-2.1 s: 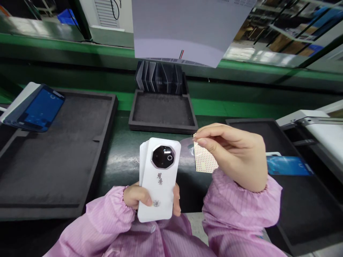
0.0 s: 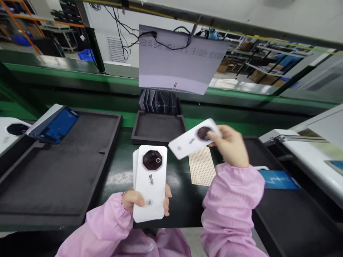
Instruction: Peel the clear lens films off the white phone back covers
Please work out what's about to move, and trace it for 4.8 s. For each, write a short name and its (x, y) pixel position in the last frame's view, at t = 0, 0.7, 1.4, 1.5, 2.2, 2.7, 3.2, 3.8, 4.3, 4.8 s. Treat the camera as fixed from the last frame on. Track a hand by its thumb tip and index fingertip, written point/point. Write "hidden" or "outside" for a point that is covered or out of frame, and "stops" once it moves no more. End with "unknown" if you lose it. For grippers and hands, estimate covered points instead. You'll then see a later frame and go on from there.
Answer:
stack of white phone back covers: (150, 184) (154, 184) (155, 181) (155, 182) (157, 183) stops
white phone back cover: (195, 139) (181, 162) (168, 183) stops
white phone back cover: (151, 183) (156, 183) (156, 181) (156, 182) (158, 183) stops
clear lens film: (152, 160) (160, 160) (174, 211) (196, 214) (187, 178) (199, 156) (184, 153) (169, 157) (165, 164) (164, 162)
left hand: (144, 206)/(169, 194) (151, 205)/(172, 190) (149, 199)/(170, 191) (148, 202)/(172, 193) (149, 204)/(175, 194) (150, 206)/(175, 197) (149, 205)/(175, 197) (149, 205)/(177, 198) (150, 206)/(178, 199) (153, 204)/(177, 195)
right hand: (207, 131)/(207, 131) (169, 152)/(168, 152) (188, 196)/(186, 209) (201, 206)/(195, 211) (205, 169)/(199, 175) (211, 152)/(212, 150) (196, 148)/(195, 147) (183, 151)/(180, 152) (173, 156)/(169, 159) (167, 159)/(164, 152)

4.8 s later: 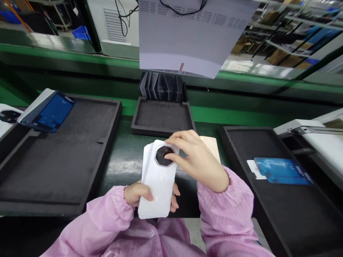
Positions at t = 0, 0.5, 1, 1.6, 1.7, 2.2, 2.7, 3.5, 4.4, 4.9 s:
stack of white phone back covers: (158, 180) (147, 172) (148, 174) (142, 168) (142, 168) (138, 166) (141, 166) (142, 167) (149, 175) (155, 179)
white phone back cover: (159, 179) (203, 122) (184, 154) (209, 152) (208, 160) (185, 187) (165, 183) (165, 183) (165, 183) hidden
white phone back cover: hidden (149, 171) (150, 172) (145, 165) (145, 165) (141, 161) (144, 163) (144, 163) (152, 173) (157, 178)
clear lens film: (165, 156) (225, 116) (199, 135) (229, 144) (228, 151) (190, 166) (165, 164) hidden hidden hidden
clear lens film: hidden hidden hidden hidden hidden hidden hidden hidden (160, 152) (194, 147)
left hand: (151, 201)/(178, 192) (140, 195)/(167, 183) (143, 194)/(168, 181) (140, 185)/(163, 164) (141, 183)/(162, 166) (135, 181)/(159, 167) (139, 178)/(159, 165) (137, 180)/(162, 160) (143, 196)/(171, 181) (146, 206)/(177, 191)
right hand: (168, 153)/(165, 144) (225, 117)/(227, 112) (203, 135)/(200, 129) (233, 144)/(233, 136) (234, 149)/(232, 140) (188, 168)/(184, 159) (178, 162)/(175, 157) (166, 188)/(167, 177) (179, 141)/(177, 144) (212, 138)/(210, 139)

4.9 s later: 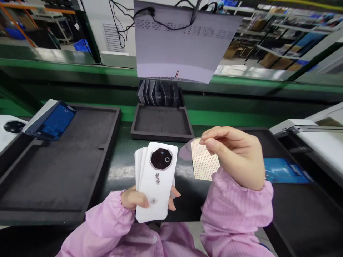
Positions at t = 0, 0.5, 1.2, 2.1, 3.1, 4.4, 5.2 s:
stack of white phone back covers: (155, 182) (155, 181) (155, 181) (154, 181) (145, 187) (147, 186) (149, 187)
white phone back cover: (156, 181) (157, 181) (158, 181) (157, 179) (170, 178) stops
clear lens film: (189, 149) (192, 147) (162, 159) (161, 157) (166, 170) hidden hidden
clear lens film: hidden hidden hidden hidden (148, 166) (177, 181) (170, 150)
left hand: (147, 208)/(176, 193) (147, 209)/(177, 192) (147, 206)/(175, 189) (150, 206)/(174, 188) (142, 208)/(164, 188) (141, 208)/(167, 195) (143, 207)/(169, 192)
right hand: (205, 141)/(203, 141) (209, 138)/(208, 138) (173, 153)/(170, 157) (163, 154)/(159, 138) (158, 157)/(157, 153) (191, 176)/(186, 176) (184, 147)/(179, 148)

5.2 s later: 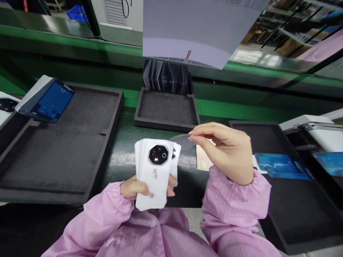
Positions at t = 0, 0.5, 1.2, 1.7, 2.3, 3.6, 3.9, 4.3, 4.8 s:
stack of white phone back covers: (153, 175) (153, 175) (153, 176) (145, 173) (153, 177) (152, 175) (153, 176) stops
white phone back cover: (154, 175) (154, 175) (158, 173) (169, 164) (177, 173) stops
white phone back cover: hidden hidden hidden (146, 172) (155, 176) (153, 175) (154, 175) stops
clear lens film: (180, 139) (159, 156) (165, 147) (168, 148) hidden hidden hidden hidden hidden
clear lens film: hidden hidden hidden (147, 148) (160, 158) (194, 156) (181, 153) (162, 159) (161, 160)
left hand: (147, 195)/(174, 181) (146, 196)/(174, 182) (150, 200)/(175, 182) (139, 193)/(165, 178) (152, 198)/(172, 182) (146, 196)/(173, 185) (147, 197)/(175, 184) (149, 199)/(177, 186) (149, 199)/(177, 186)
right hand: (196, 137)/(192, 138) (168, 148)/(162, 151) (165, 147)/(164, 141) (171, 146)/(172, 144) (162, 150)/(163, 150) (206, 156)/(204, 164) (193, 150)/(193, 153) (173, 151)/(172, 153) (167, 151)/(164, 154)

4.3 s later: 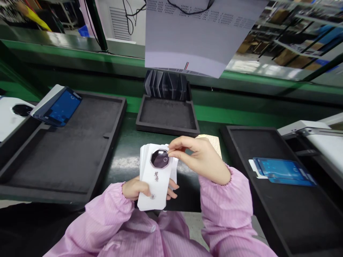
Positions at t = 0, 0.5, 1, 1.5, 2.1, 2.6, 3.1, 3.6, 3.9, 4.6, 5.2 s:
white phone back cover: (156, 177) (156, 178) (156, 177) (158, 175) (169, 163) (173, 177) (173, 177) (173, 177) (173, 177) (173, 177) hidden
white phone back cover: hidden hidden hidden hidden (149, 176) (154, 176) (155, 176) (154, 174) (155, 175) stops
clear lens film: (161, 158) (160, 160) (159, 159) (164, 154) (169, 151) hidden hidden hidden hidden hidden hidden
clear lens film: hidden hidden hidden hidden (151, 155) (156, 158) (158, 159) (177, 185) (174, 154) (158, 159) (158, 157)
right hand: (171, 152)/(170, 153) (166, 152)/(163, 154) (165, 152)/(161, 154) (164, 153)/(165, 147) (170, 146)/(171, 146) (160, 154)/(160, 151) (166, 160)/(166, 165) (190, 179)/(185, 185) (189, 150)/(184, 154) (167, 155)/(163, 160) (162, 162)/(158, 149)

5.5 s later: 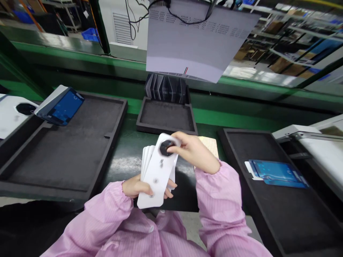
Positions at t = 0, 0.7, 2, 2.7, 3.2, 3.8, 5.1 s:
stack of white phone back covers: (153, 177) (144, 169) (147, 172) (151, 172) (152, 173) stops
white phone back cover: (159, 171) (177, 166) (172, 169) stops
clear lens film: (167, 148) (182, 152) hidden hidden hidden hidden hidden
clear lens film: hidden (150, 142) (160, 226) (182, 151) (184, 151) (162, 152) (169, 148)
left hand: (151, 196)/(174, 185) (141, 187)/(163, 176) (141, 192)/(160, 185) (144, 196)/(169, 185) (145, 196)/(171, 186) stops
right hand: (170, 147)/(170, 142) (181, 146)/(182, 148) (170, 210)/(169, 215) (198, 149)/(195, 152) (198, 147)/(195, 150) (172, 149)/(167, 153) (185, 143)/(182, 145)

